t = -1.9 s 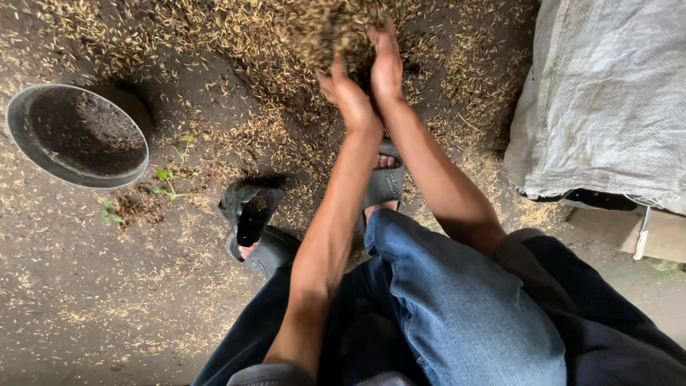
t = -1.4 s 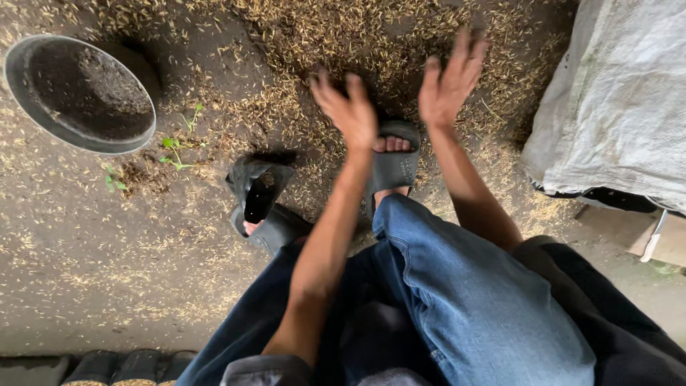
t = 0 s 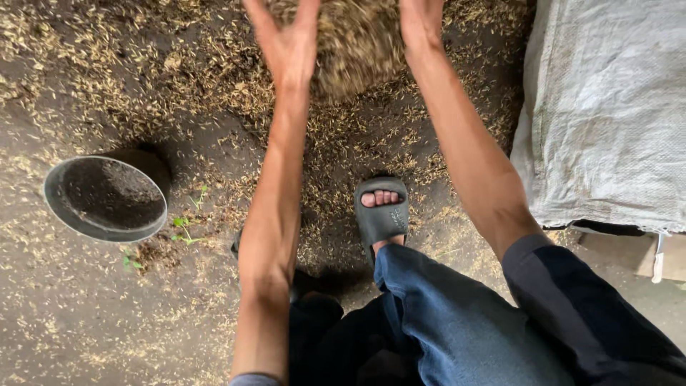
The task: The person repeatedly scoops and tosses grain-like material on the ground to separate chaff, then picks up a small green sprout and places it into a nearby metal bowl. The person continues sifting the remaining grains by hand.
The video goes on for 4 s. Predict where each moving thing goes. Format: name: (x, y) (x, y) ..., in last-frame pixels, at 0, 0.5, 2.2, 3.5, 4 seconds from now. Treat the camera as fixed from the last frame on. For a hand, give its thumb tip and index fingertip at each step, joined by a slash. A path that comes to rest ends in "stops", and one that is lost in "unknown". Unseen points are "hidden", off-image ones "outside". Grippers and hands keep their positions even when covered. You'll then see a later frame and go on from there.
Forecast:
pile of rice husks and soil: (354, 43) (346, 37) (350, 36) (368, 28) (359, 62)
left hand: outside (269, 15)/(213, 8) outside (276, 29)/(258, 7) (354, 99)/(313, 102)

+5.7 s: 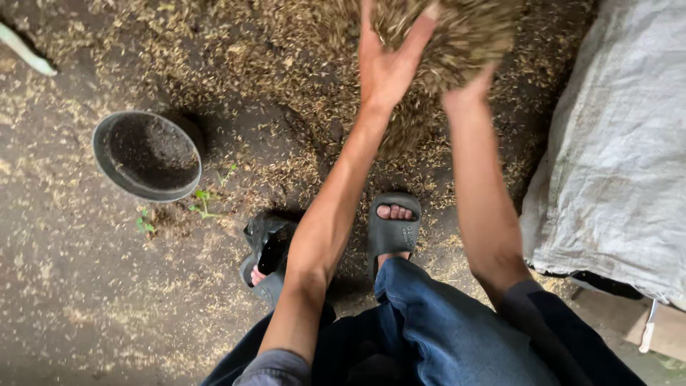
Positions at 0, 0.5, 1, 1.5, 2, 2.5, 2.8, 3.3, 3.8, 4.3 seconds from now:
pile of rice husks and soil: (450, 38) (405, 60) (405, 60) (467, 56) (402, 79) (446, 60) (419, 49) (419, 49) (450, 8) (423, 50)
left hand: (428, 18)/outside (345, 2)/outside unknown
right hand: (497, 38)/(481, 29) outside (531, 36)/(556, 8) (517, 64)/(505, 28) (412, 140)/(430, 111) (466, 78)/(480, 58) (496, 8)/outside outside unknown

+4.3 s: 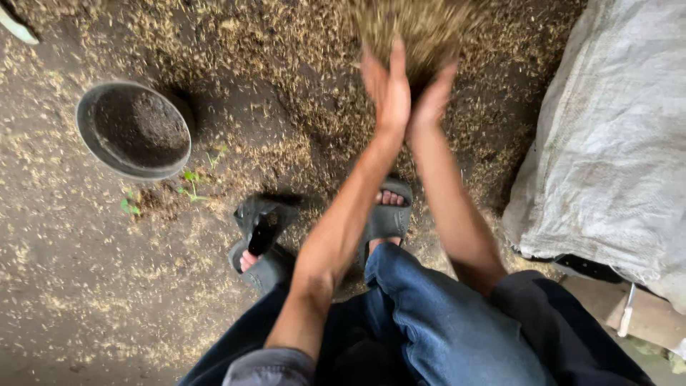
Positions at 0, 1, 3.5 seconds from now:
black plastic planting bag: (264, 221) (264, 221) (348, 162)
pile of rice husks and soil: (413, 30) (458, 64) (382, 139)
left hand: (398, 48)/(365, 37) (462, 86)/(443, 52) (323, 165)/(312, 164)
right hand: (464, 67)/(464, 46) (463, 90)/(459, 77) (389, 145)/(374, 137)

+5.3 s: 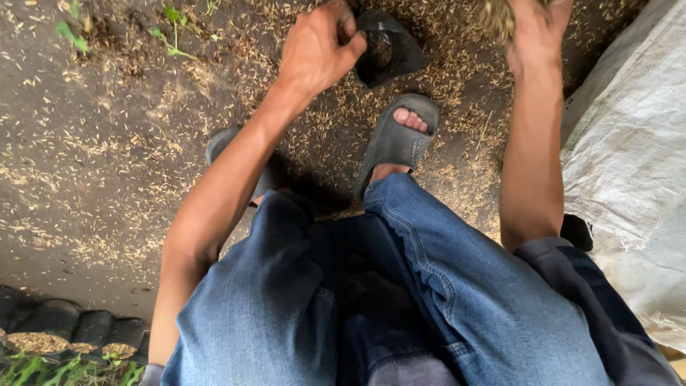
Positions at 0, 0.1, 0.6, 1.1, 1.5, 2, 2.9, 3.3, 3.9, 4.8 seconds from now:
black plastic planting bag: (387, 48) (385, 50) (378, 53) (378, 48) (371, 45) (375, 50) (392, 42) (392, 45) (394, 47) (388, 42)
left hand: (355, 38)/(344, 33) (356, 38)/(344, 32) (358, 38)/(351, 28) (361, 54)/(356, 39) (363, 69)/(358, 44) (356, 59)/(347, 35) (359, 52)/(347, 41) (366, 38)/(349, 30) (369, 46)/(348, 22) (358, 53)/(343, 46)
right hand: outside (485, 17)/outside (375, 83)/(377, 42) (387, 70)/(393, 29) (376, 61)/(380, 54) (405, 62)/(407, 27) (418, 55)/(432, 13) (423, 57)/(438, 16) (358, 100)/(342, 78) (412, 70)/(432, 29)

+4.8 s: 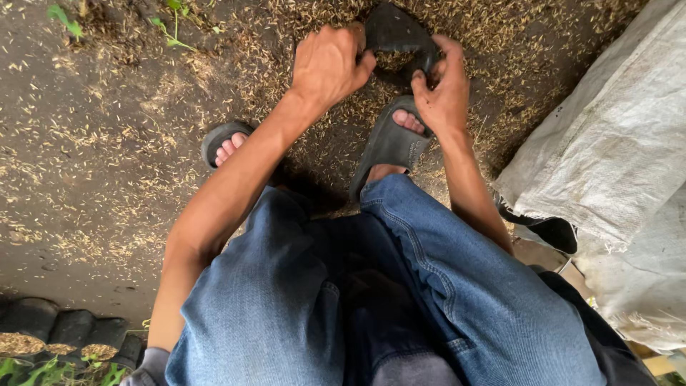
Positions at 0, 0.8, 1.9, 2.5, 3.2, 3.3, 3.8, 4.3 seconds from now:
black plastic planting bag: (399, 45) (390, 43) (391, 53) (380, 65) (310, 39) (316, 42) (366, 57) (404, 55)
left hand: (369, 54)/(355, 46) (365, 45)/(355, 34) (364, 56)/(354, 47) (345, 68)/(338, 64) (263, 60)/(260, 68) (264, 60)/(262, 68) (320, 67)/(314, 71) (370, 56)/(357, 49)
right hand: (419, 74)/(441, 35) (411, 88)/(394, 69) (422, 62)/(388, 24) (409, 75)/(394, 36) (442, 51)/(438, 45) (402, 58)/(393, 45) (464, 57)/(459, 42) (460, 41)/(498, 11)

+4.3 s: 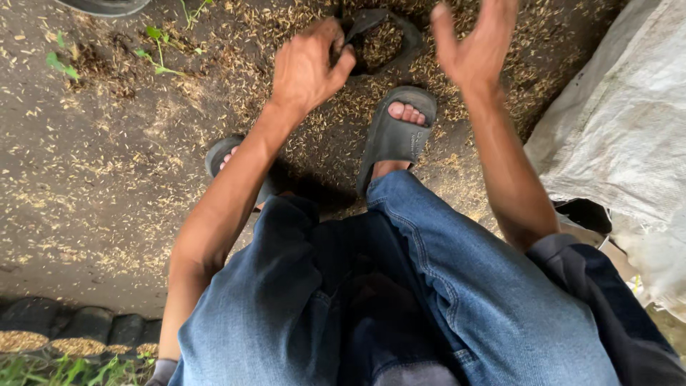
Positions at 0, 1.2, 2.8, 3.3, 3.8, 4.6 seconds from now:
black plastic planting bag: (381, 42) (384, 40) (383, 41) (398, 41) (393, 43) (380, 35)
left hand: (345, 48)/(332, 43) (345, 24)/(339, 2) (354, 50)/(346, 12) (380, 52)/(379, 32) (377, 68)/(366, 47) (360, 27)/(348, 19)
right hand: (437, 18)/outside (473, 3)/outside unknown

